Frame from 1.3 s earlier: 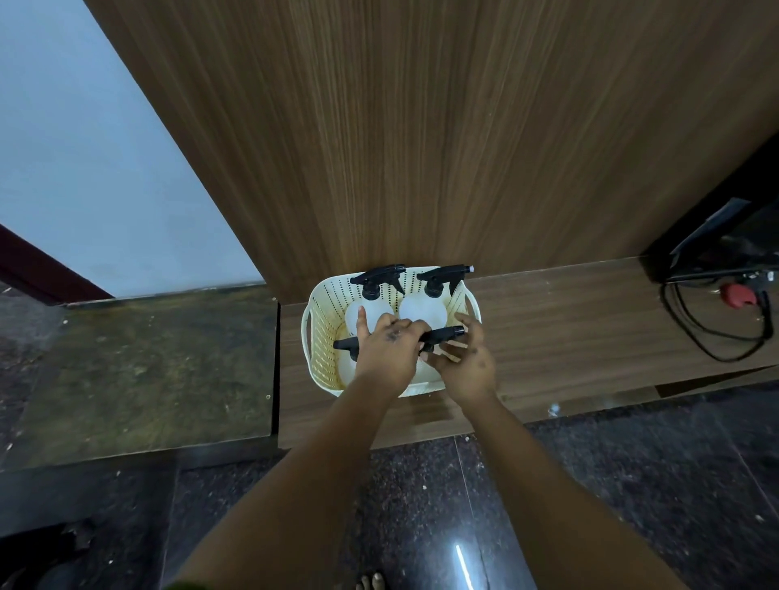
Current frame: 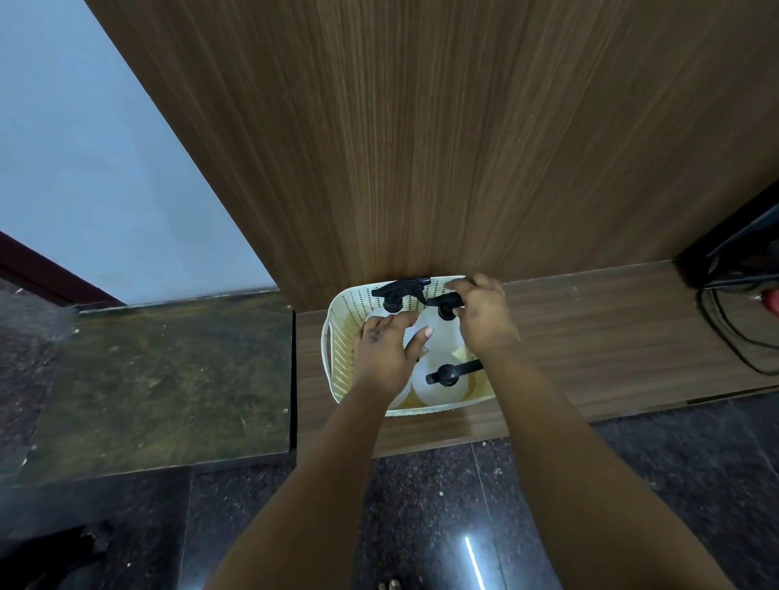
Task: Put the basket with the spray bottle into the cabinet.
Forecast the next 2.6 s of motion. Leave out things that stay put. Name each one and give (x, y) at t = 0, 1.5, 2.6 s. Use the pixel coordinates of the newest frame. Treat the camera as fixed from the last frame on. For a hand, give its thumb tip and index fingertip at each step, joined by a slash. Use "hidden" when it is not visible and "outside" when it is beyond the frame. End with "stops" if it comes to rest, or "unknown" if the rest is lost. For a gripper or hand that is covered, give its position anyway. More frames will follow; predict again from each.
cream plastic basket: (408, 347) (477, 535) (424, 425)
white spray bottle with black trigger: (442, 378) outside (440, 446)
white spray bottle with black trigger: (441, 324) (516, 511) (443, 413)
white spray bottle with black trigger: (392, 386) (439, 586) (403, 444)
white spray bottle with black trigger: (389, 309) (441, 492) (407, 407)
left hand: (426, 327)/(414, 314) outside/(366, 552) (370, 446)/(363, 426)
right hand: (466, 307)/(450, 282) (593, 537)/(572, 520) (481, 418)/(478, 415)

